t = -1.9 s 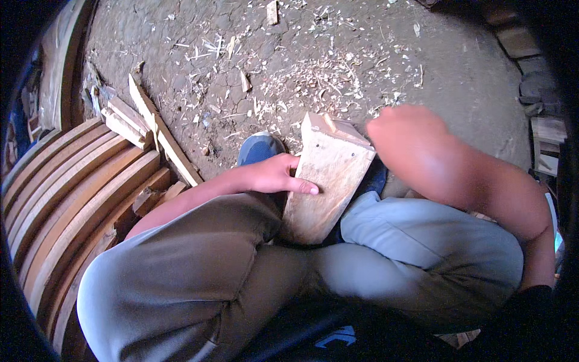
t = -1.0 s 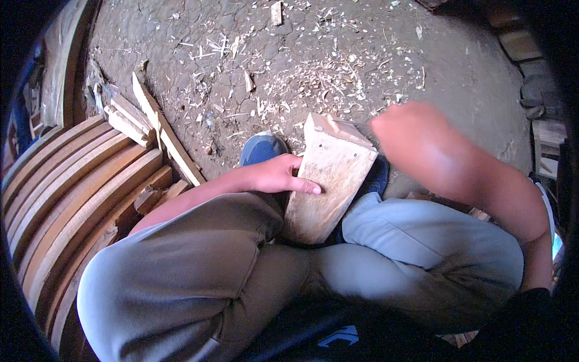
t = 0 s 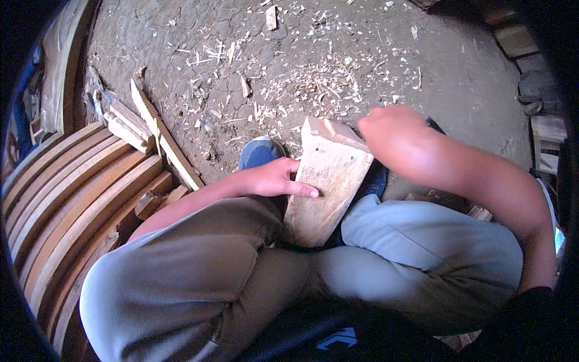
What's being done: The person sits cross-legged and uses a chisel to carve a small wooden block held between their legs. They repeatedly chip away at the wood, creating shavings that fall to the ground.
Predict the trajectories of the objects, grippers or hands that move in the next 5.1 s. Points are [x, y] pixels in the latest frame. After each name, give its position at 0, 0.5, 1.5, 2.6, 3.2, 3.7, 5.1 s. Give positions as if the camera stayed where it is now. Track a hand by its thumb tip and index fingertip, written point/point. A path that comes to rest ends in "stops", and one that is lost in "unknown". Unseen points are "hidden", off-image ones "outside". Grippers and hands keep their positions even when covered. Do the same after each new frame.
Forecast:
curved-blade carving knife: [351, 127] [351, 125] [351, 130] [346, 130] [354, 112] [355, 119] [335, 116]
right hand: [382, 139]/[381, 141] [381, 132]/[382, 136] [382, 150]/[382, 152] [374, 143]/[375, 145] [385, 119]/[384, 119] [389, 121]/[390, 122] [369, 114]/[366, 116]

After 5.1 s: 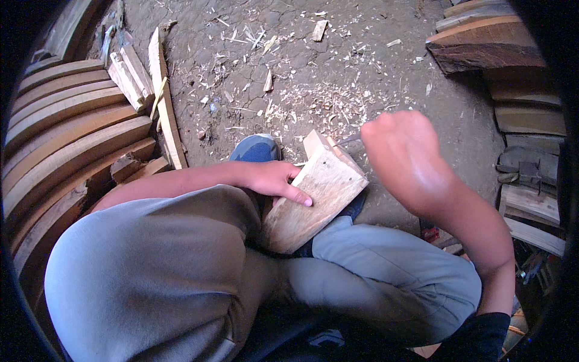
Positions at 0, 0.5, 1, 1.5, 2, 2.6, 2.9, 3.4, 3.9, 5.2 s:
pale tapered wooden block: [313, 194] [313, 193] [314, 193] [312, 195] [289, 189] [295, 189] [298, 190] [297, 189] [296, 190] [301, 191]
curved-blade carving knife: [353, 138] [347, 136] [346, 134] [370, 123] [367, 146] [345, 148] [341, 153] [339, 145] [328, 136] [354, 150]
left hand: [310, 204]/[308, 194] [311, 204]/[310, 194] [310, 203]/[309, 194] [302, 203]/[305, 193] [280, 197]/[285, 183] [285, 197]/[291, 181] [286, 200]/[289, 188] stops
right hand: [383, 147]/[378, 148] [379, 151]/[374, 148] [376, 143]/[374, 145] [394, 132]/[390, 131] [382, 161]/[375, 153] [375, 167]/[363, 162] [374, 179]/[368, 178] [366, 165]/[363, 168] [352, 154]/[350, 152] [392, 170]/[379, 154]

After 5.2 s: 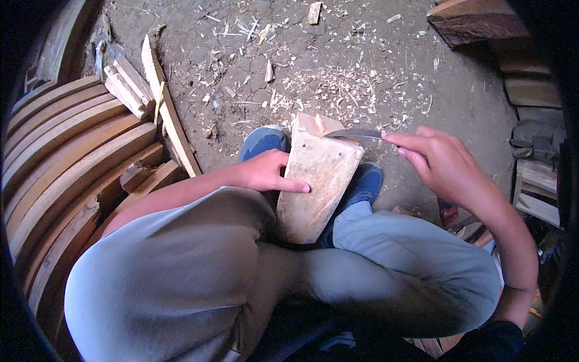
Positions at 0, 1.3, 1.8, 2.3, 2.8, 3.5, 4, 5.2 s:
curved-blade carving knife: [366, 134] [357, 137] [361, 137] [362, 138] [356, 145] [353, 144] [359, 122] [362, 138]
left hand: [306, 190]/[306, 174] [312, 181]/[315, 164] [314, 182]/[317, 167] [313, 181]/[317, 166] [318, 179]/[320, 169] [323, 175]/[320, 169] [323, 176]/[319, 171] [322, 176]/[316, 172]
right hand: [408, 152]/[394, 137] [392, 163]/[375, 144] [404, 161]/[383, 144] [403, 168]/[383, 147] [393, 180]/[383, 154] [385, 181]/[378, 157] [397, 154]/[389, 136] [400, 154]/[395, 152]

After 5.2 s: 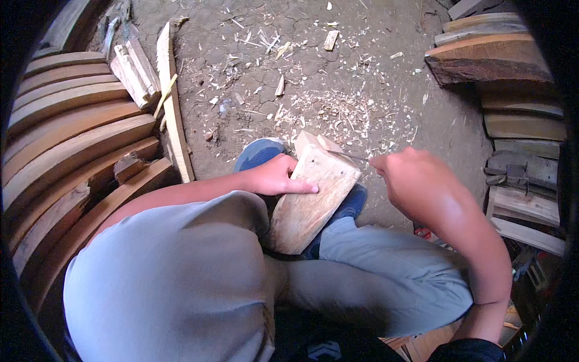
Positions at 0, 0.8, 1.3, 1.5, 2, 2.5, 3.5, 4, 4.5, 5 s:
right hand: [392, 173]/[385, 172] [390, 176]/[383, 170] [392, 185]/[380, 168] [394, 187]/[381, 168] [395, 181]/[394, 178] [384, 176]/[384, 174] [384, 174]/[376, 167] [389, 180]/[390, 183] [383, 172]/[375, 165] [386, 181]/[383, 178]

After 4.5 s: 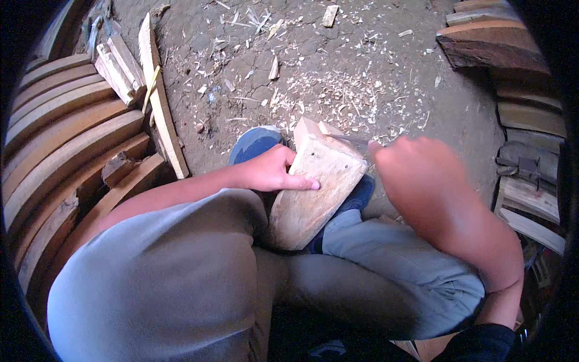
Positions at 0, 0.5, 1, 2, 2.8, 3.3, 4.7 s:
curved-blade carving knife: [358, 140] [366, 150] [362, 140] [370, 144] [369, 150] [375, 148] [360, 143]
right hand: [394, 170]/[385, 160] [397, 179]/[394, 175] [397, 185]/[391, 178] [409, 170]/[393, 160] [394, 197]/[384, 168] [396, 188]/[391, 173] [390, 171]/[384, 161]

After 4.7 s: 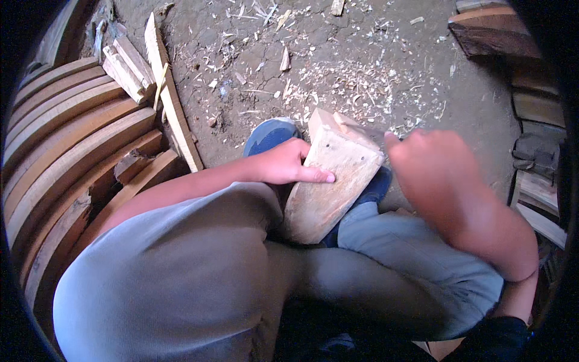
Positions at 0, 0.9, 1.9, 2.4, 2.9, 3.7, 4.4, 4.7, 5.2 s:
curved-blade carving knife: [374, 134] [373, 135] [374, 138] [378, 136] [375, 131] [365, 127] [374, 129] [368, 125] [365, 125]
right hand: [406, 162]/[399, 152] [411, 158]/[399, 148] [411, 165]/[398, 151] [413, 168]/[403, 156] [406, 159]/[402, 156] [393, 152]/[395, 154] [421, 156]/[421, 164] [408, 144]/[408, 152] [402, 144]/[406, 148]

